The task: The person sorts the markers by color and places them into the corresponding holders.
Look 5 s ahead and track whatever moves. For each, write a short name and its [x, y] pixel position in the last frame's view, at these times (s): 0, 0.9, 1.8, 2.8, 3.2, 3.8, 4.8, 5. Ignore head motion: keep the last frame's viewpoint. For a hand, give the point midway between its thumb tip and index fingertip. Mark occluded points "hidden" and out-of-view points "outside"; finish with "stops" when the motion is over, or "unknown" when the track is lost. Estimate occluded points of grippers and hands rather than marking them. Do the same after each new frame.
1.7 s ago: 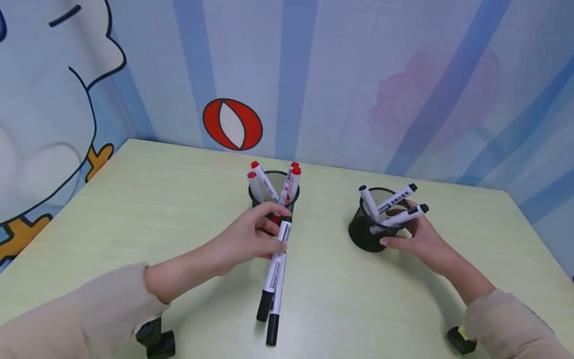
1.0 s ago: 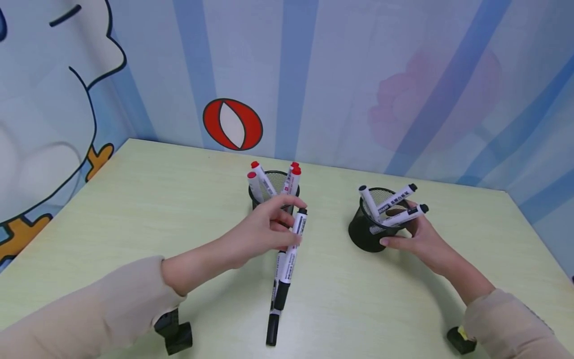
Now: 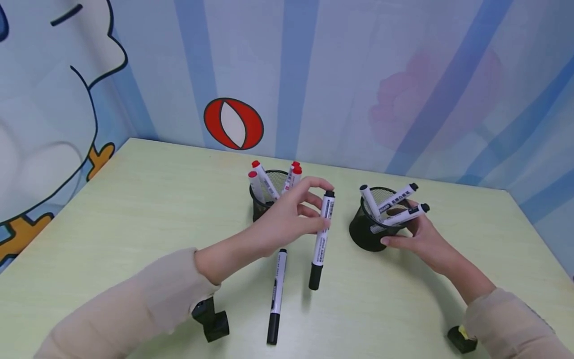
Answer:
white marker with black cap: [322, 240] [334, 227] [347, 216] [374, 190] [378, 182] [381, 180] [375, 200] [374, 201]
left hand: [327, 203] [338, 195] [348, 187] [372, 163] [375, 155] [376, 156] [376, 190] [374, 191]

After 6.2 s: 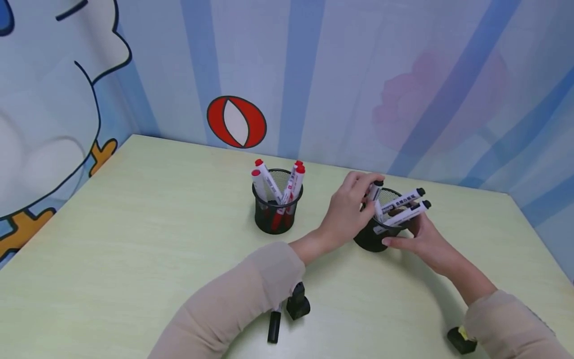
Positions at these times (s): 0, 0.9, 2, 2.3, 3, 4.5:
white marker with black cap: [275, 311] [275, 311] [275, 311] [275, 311] [275, 311] [274, 290]
left hand: [371, 188] [367, 184] [326, 227] [298, 238] [286, 251] [288, 258]

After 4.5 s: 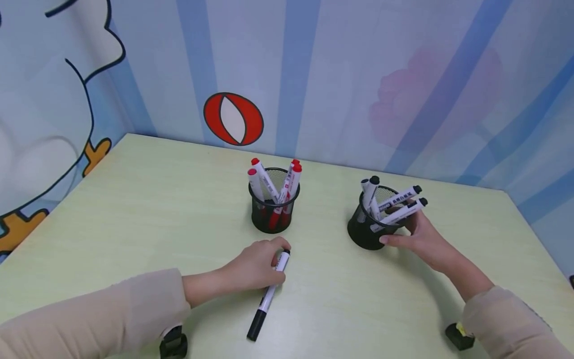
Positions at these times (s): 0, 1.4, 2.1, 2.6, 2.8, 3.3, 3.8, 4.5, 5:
white marker with black cap: [269, 294] [301, 285] [325, 267] [340, 255] [343, 252] [358, 241] [372, 222] [388, 198] [394, 190]
left hand: [286, 257] [314, 244] [332, 227] [343, 216] [347, 214] [359, 204] [373, 189] [390, 173] [396, 165]

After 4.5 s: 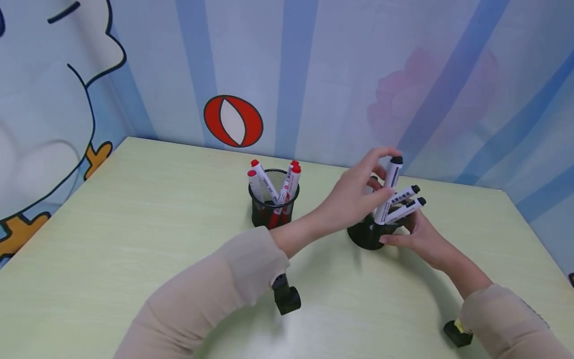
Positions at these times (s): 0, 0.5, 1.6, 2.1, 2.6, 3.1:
left hand: [388, 173] [394, 165] [394, 174] [389, 188] [387, 194] [386, 198]

